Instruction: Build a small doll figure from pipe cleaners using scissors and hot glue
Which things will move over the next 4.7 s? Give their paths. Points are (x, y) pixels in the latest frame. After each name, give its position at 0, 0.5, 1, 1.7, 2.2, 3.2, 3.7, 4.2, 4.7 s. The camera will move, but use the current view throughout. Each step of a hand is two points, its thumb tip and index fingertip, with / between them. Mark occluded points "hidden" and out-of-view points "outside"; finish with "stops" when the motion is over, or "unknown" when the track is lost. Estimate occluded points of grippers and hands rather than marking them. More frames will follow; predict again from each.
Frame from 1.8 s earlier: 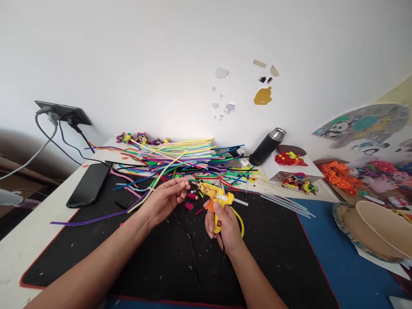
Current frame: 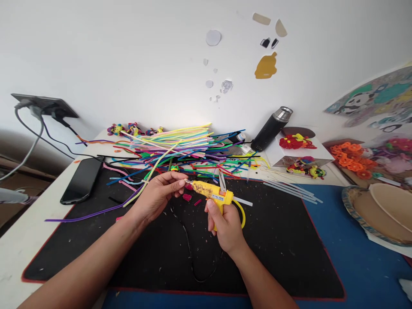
yellow hot glue gun: (218, 195) (218, 195) (217, 195) (218, 194) (217, 195) (223, 192) (260, 211) (261, 214) (263, 218)
small white bead: (186, 181) (186, 181) (185, 181) (186, 181) (186, 181) (172, 171) (202, 204) (202, 211) (207, 218)
left hand: (188, 181)/(187, 178) (188, 181)/(186, 178) (188, 181)/(185, 177) (188, 182)/(186, 178) (187, 181)/(185, 177) (174, 171)/(172, 167) (203, 204)/(201, 195) (204, 215)/(204, 204) (209, 221)/(207, 211)
right hand: (209, 198)/(205, 215) (209, 198)/(205, 219) (208, 199)/(206, 219) (209, 198)/(206, 220) (208, 198)/(206, 219) (218, 191)/(208, 201) (260, 206)/(246, 212) (262, 216)/(262, 238) (216, 221)/(214, 226)

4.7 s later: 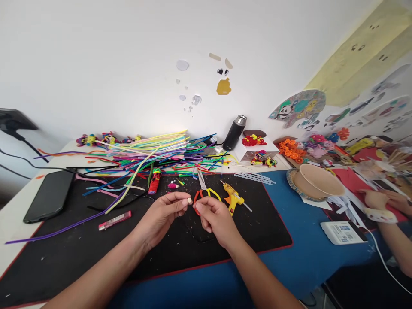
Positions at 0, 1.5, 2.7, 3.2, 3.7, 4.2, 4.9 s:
small white bead: (189, 201) (189, 200) (183, 200) (185, 203) (187, 202) (188, 197) (181, 193)
left hand: (191, 201)/(190, 197) (191, 199)/(190, 199) (183, 197)/(183, 195) (186, 202)/(184, 198) (179, 199)/(179, 196) (173, 195)/(176, 195) (175, 192)/(174, 193)
right hand: (197, 202)/(196, 209) (192, 199)/(189, 203) (188, 199)/(185, 202) (187, 200)/(185, 205) (189, 199)/(189, 205) (189, 194)/(190, 199) (180, 190)/(183, 195)

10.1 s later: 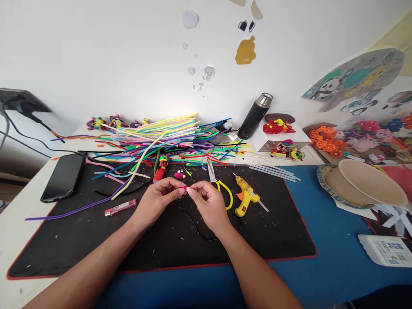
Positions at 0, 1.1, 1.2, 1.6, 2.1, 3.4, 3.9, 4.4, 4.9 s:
small white bead: (187, 190) (181, 191) (181, 193) (180, 191) (175, 188) stops
small magenta pipe cleaner piece: (185, 189) (178, 192) (178, 193) (177, 192) (171, 191) stops
left hand: (187, 190)/(185, 189) (179, 189)/(179, 192) (179, 190)/(179, 193) (178, 190)/(178, 190) (170, 187)/(172, 190) (150, 204)/(159, 203) (142, 189)/(152, 188) (163, 132)/(167, 131) (157, 121)/(159, 124)
right hand: (189, 189)/(190, 192) (195, 185)/(193, 191) (194, 186)/(193, 191) (192, 188)/(191, 193) (190, 189)/(190, 195) (190, 191)/(190, 192) (186, 184)/(194, 193) (170, 206)/(179, 213) (173, 212)/(179, 218)

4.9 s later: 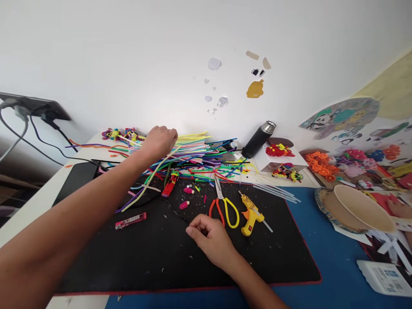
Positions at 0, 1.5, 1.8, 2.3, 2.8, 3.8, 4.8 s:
long yellow-green pipe cleaner: hidden (173, 278) (165, 277) (162, 269) (162, 271) (176, 291) (242, 286)
left hand: (173, 138)/(173, 141) (187, 227)/(189, 226) (189, 223)/(187, 230) (184, 209)/(181, 221) (187, 217)/(182, 225) (225, 248)/(215, 255) (264, 236)/(256, 243)
right hand: (185, 228)/(190, 234) (186, 226)/(184, 240) (175, 233)/(176, 244) (219, 210)/(219, 207) (229, 213)/(229, 215) (248, 219)/(248, 217) (255, 219)/(258, 222)

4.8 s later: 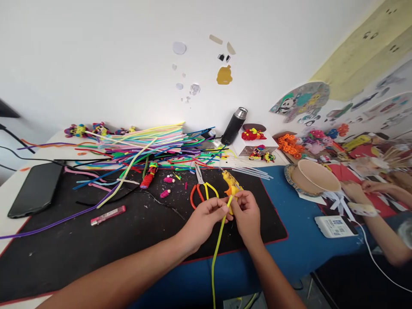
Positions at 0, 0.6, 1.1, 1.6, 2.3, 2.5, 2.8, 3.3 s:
yellow hot glue gun: (232, 185) (219, 181) (215, 173) (187, 170) (188, 151) (190, 154) (193, 155) (199, 164)
long yellow-green pipe cleaner: (217, 249) (209, 248) (206, 245) (182, 243) (155, 206) (159, 209) (163, 213) (164, 213)
left hand: (234, 205)/(230, 214) (216, 200)/(213, 208) (210, 207)/(209, 217) (190, 206)/(189, 217) (160, 160)/(159, 170) (166, 164)/(164, 173) (172, 167)/(169, 173) (171, 166)/(164, 172)
right hand: (231, 196)/(235, 198) (214, 189)/(218, 196) (205, 189)/(207, 187) (186, 190)/(186, 190) (183, 167)/(174, 170) (187, 170)/(176, 178) (190, 170)/(177, 179) (187, 174)/(175, 184)

